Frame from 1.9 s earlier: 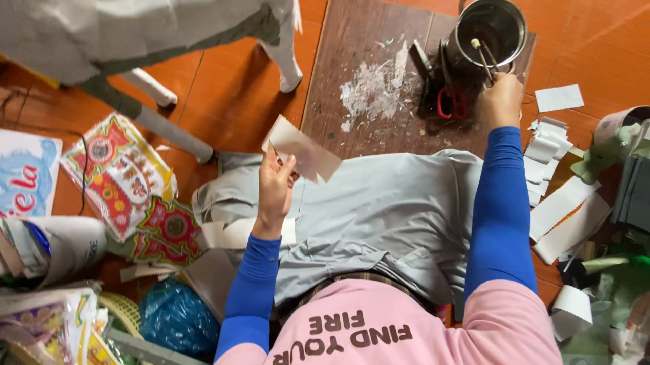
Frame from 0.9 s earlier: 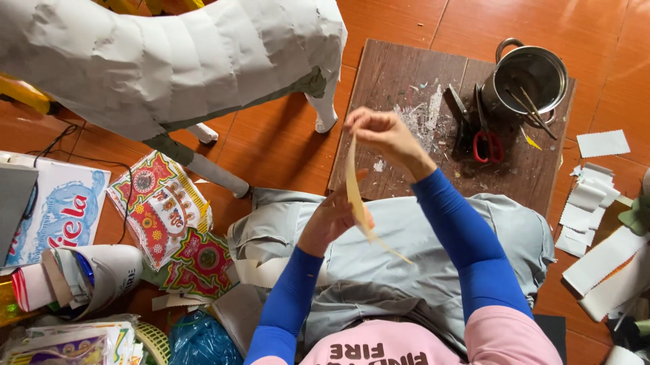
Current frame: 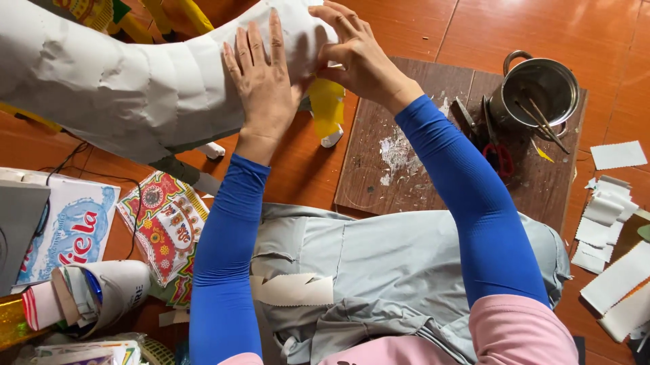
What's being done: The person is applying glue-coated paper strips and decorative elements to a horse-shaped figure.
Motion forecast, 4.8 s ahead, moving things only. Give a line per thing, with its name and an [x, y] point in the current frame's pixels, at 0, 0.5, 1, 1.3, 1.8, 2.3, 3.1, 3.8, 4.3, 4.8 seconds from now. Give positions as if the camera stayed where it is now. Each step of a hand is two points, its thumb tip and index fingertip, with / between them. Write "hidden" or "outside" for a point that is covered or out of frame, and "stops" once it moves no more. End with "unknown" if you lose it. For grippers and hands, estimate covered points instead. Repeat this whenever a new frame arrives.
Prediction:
yellow paper strip with white back: [326, 103] [322, 100] [325, 97] [326, 95] [325, 94] [325, 97] [311, 97] stops
left hand: [300, 88]/[268, 13] [305, 73]/[271, 18] [309, 76]/[276, 20] [304, 75]/[276, 21] [304, 75]/[272, 25] [302, 75]/[271, 28] [303, 77]/[271, 25] [296, 75]/[263, 26] [252, 167]/[230, 152] [209, 298]/[204, 298]
right hand: [316, 79]/[322, 69] [327, 73]/[337, 4] [327, 66]/[338, 9] [327, 62]/[339, 7] [333, 120]/[335, 116] [336, 119]/[334, 116] [340, 122]/[343, 120] [335, 83]/[336, 54] [368, 177]/[365, 174] [375, 205]/[372, 203]

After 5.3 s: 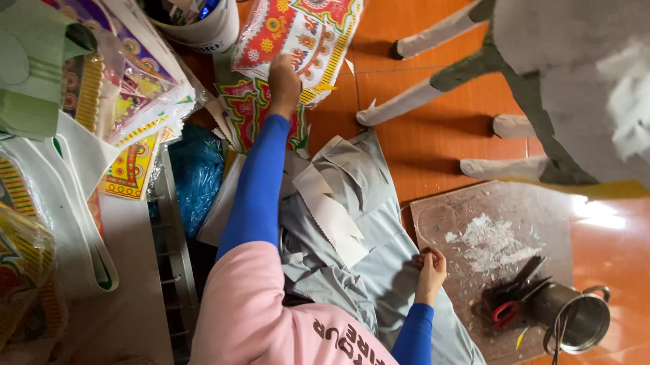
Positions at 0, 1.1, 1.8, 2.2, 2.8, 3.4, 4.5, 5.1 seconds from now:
plastic pack of colorful paper decorations: [300, 39] [292, 42] [353, 97] [461, 248] [455, 233] [459, 238] [435, 231] [445, 238]
single decorative sheet with white back: hidden hidden hidden hidden hidden hidden [527, 354] outside
left hand: [291, 62]/[292, 58] [257, 69]/[245, 69] [348, 96]/[334, 91] [477, 234]/[470, 220] [432, 240]/[442, 217] [427, 242]/[439, 220] [424, 242]/[427, 229] [438, 239]/[439, 234]
right hand: [430, 252]/[431, 247] [423, 240]/[425, 236] [426, 224]/[464, 209] [494, 344]/[510, 337] [424, 262]/[427, 262] [456, 277]/[477, 265] outside outside

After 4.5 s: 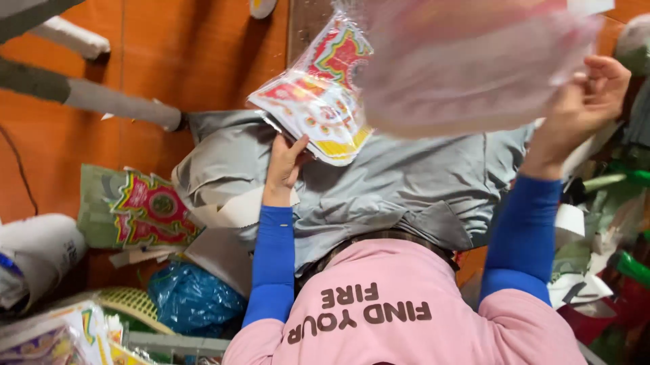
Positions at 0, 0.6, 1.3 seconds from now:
plastic pack of colorful paper decorations: [320, 96] [337, 86] [325, 87]
single decorative sheet with white back: [472, 69] [576, 136] [539, 153]
right hand: [572, 81]/[588, 66] [563, 178]/[581, 170] [304, 139]/[298, 126]

